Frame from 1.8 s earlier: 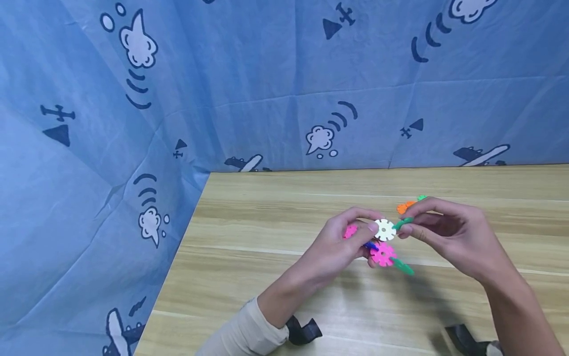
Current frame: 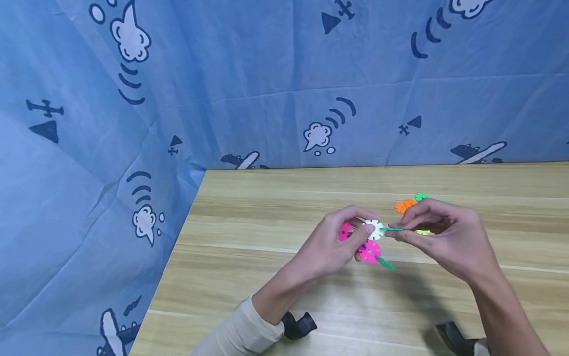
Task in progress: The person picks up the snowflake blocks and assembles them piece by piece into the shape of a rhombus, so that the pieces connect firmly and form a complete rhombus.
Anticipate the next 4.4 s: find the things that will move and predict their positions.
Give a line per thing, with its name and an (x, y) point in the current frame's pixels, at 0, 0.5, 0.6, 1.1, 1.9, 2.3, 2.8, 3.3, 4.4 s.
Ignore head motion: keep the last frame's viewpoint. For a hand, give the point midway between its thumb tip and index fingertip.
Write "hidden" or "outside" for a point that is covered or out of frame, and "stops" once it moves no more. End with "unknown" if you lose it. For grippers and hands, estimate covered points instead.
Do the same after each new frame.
multicolored snowflake block assembly: (366, 243) (365, 241) (364, 241) (364, 241) (365, 228) (366, 229) (372, 230) (366, 235) (370, 249)
dark green snowflake block: (393, 229) (389, 230) (389, 231) (387, 231) (383, 206) (383, 208) (379, 203) (369, 208) (377, 218)
yellow snowflake block: hidden hidden hidden hidden (421, 227) (416, 236) (419, 247) (411, 224) (409, 207)
left hand: (387, 226) (387, 225) (386, 225) (386, 225) (379, 209) (380, 211) (381, 212) (377, 215) (391, 219)
right hand: (409, 231) (406, 233) (404, 233) (404, 234) (424, 228) (429, 243) (426, 252) (415, 229) (419, 211)

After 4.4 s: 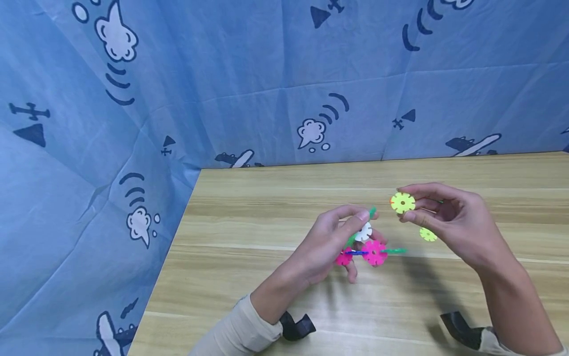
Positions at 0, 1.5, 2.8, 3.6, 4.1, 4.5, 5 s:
multicolored snowflake block assembly: (364, 246) (363, 251) (359, 258) (364, 247) (366, 245) (364, 246) (360, 249)
dark green snowflake block: (371, 215) (373, 223) (373, 236) (370, 219) (365, 214) (360, 217) (354, 221)
yellow snowflake block: (403, 203) (387, 215) (387, 228) (376, 208) (368, 201) (362, 200) (357, 205)
left hand: (385, 216) (388, 225) (388, 238) (387, 219) (382, 211) (373, 208) (369, 208)
right hand: (413, 206) (395, 218) (393, 233) (412, 219) (427, 229) (432, 238) (429, 239)

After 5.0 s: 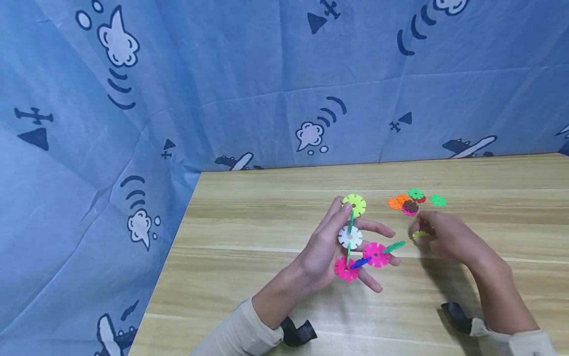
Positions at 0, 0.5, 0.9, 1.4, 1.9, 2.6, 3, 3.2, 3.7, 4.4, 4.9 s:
multicolored snowflake block assembly: (357, 248) (360, 249) (359, 252) (361, 256) (362, 258) (362, 262) (373, 260) stops
dark green snowflake block: (351, 221) (358, 223) (358, 226) (362, 230) (364, 233) (362, 237) (368, 235) (366, 233) (365, 238) (366, 242) (366, 243)
yellow snowflake block: (354, 206) (363, 209) (362, 211) (366, 216) (368, 219) (365, 224) (368, 221) (365, 218) stops
yellow snowflake block: (420, 235) (413, 211) (407, 205) (400, 207) (383, 214) (379, 219) (381, 210) (378, 206) stops
brown snowflake block: (410, 206) hidden hidden hidden hidden hidden hidden hidden (409, 206) (416, 235) (415, 230)
left hand: (366, 208) (376, 213) (376, 215) (380, 221) (381, 225) (382, 229) (384, 227) (381, 226) (383, 226) (385, 226) (387, 222)
right hand: (427, 239) (417, 218) (419, 210) (412, 212) (399, 219) (396, 221) (393, 208) (398, 204) (413, 220) (427, 241) (425, 233)

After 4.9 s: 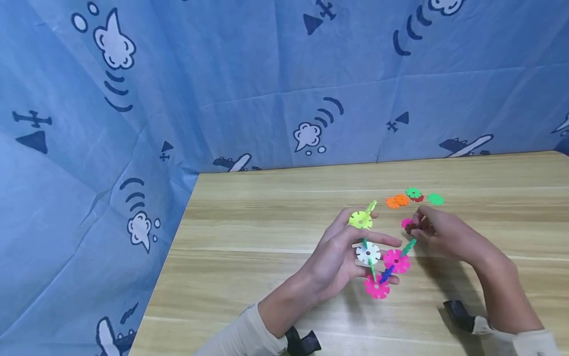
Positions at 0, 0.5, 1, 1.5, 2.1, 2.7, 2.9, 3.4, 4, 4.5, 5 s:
multicolored snowflake block assembly: (373, 259) (373, 264) (369, 269) (369, 273) (369, 279) (366, 276) (365, 265) (366, 262) (363, 266) stops
dark green snowflake block: (365, 242) (364, 245) (359, 247) (361, 253) (362, 260) (358, 258) (354, 250) (357, 245) (353, 251) stops
yellow snowflake block: (360, 221) (361, 224) (362, 233) (365, 238) (365, 243) (363, 241) (357, 233) (355, 228) (353, 235) stops
yellow snowflake block: (371, 208) (373, 212) (369, 218) (372, 223) (374, 229) (371, 225) (364, 217) (364, 212) (361, 218) (359, 220) (358, 221)
brown snowflake block: (413, 228) (402, 212) (402, 208) (394, 210) (384, 219) (378, 218) (370, 208) (368, 203) (365, 207) stops
left hand: (385, 222) (383, 221) (384, 219) (385, 224) (389, 230) (385, 224) (380, 217) (376, 212) (376, 214) (372, 217) (372, 216)
right hand: (422, 232) (409, 215) (411, 209) (405, 213) (393, 220) (388, 218) (394, 211) (413, 232) (422, 239) (416, 236) (407, 225)

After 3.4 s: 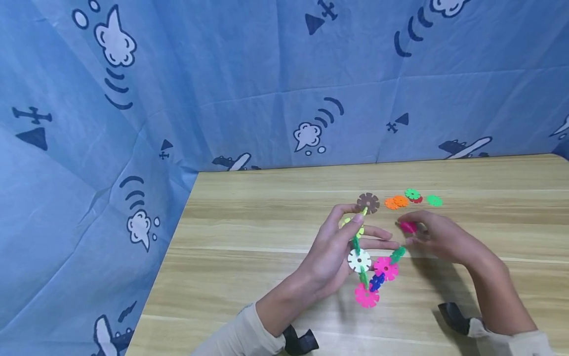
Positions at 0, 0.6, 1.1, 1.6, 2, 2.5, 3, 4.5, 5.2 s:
multicolored snowflake block assembly: (365, 262) (362, 266) (361, 266) (360, 268) (360, 270) (361, 272) (362, 272) (362, 279) (361, 281)
dark green snowflake block: (357, 245) (353, 251) (350, 252) (350, 253) (350, 254) (352, 256) (354, 257) (354, 265) (353, 266)
yellow snowflake block: (355, 228) (353, 235) (351, 236) (351, 236) (351, 239) (352, 240) (355, 240) (357, 248) (358, 249)
yellow snowflake block: (364, 213) (361, 218) (359, 220) (358, 221) (357, 225) hidden hidden (368, 235) (368, 236)
brown snowflake block: (368, 204) (365, 207) (363, 210) (363, 210) (364, 214) (367, 218) (373, 218) (376, 226) (376, 228)
pink snowflake block: (408, 227) (412, 235) (409, 232) (403, 223) (403, 218) (398, 211) (393, 208) (391, 213) (387, 216)
left hand: (376, 212) (376, 214) (371, 217) (372, 217) (377, 219) (383, 219) (386, 220) (384, 231) (382, 233)
right hand: (412, 233) (421, 240) (415, 236) (407, 225) (407, 219) (407, 214) (403, 210) (399, 212) (394, 215)

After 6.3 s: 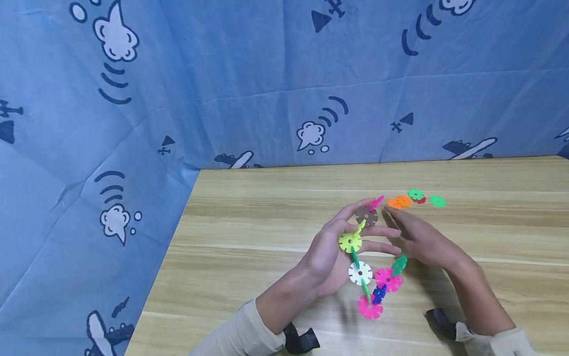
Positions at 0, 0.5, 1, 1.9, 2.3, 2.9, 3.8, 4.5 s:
dark green snowflake block: (355, 257) (355, 260) (354, 261) (355, 263) (355, 264) (356, 267) (355, 271) (354, 261)
yellow snowflake block: (350, 241) (350, 243) (350, 246) (352, 247) (351, 247) (354, 249) (358, 255) (352, 246)
yellow snowflake block: (361, 227) (360, 228) (359, 231) (362, 233) (362, 233) (363, 235) (364, 240) (357, 231)
brown snowflake block: (367, 217) (366, 217) (366, 220) (369, 222) (367, 223) (372, 226) (372, 230) (362, 219)
pink snowflake block: (377, 203) (376, 203) (376, 206) (379, 210) (378, 211) (382, 213) (382, 219) (369, 206)
orange snowflake block: (394, 203) (394, 203) (390, 260) (388, 219) (392, 210) (400, 204) (391, 209) (377, 199)
left hand: (379, 212) (378, 215) (377, 218) (385, 223) (381, 225) (384, 227) (386, 232) (376, 219)
right hand: (393, 220) (395, 239) (397, 256) (399, 218) (402, 211) (412, 204) (403, 211) (406, 201)

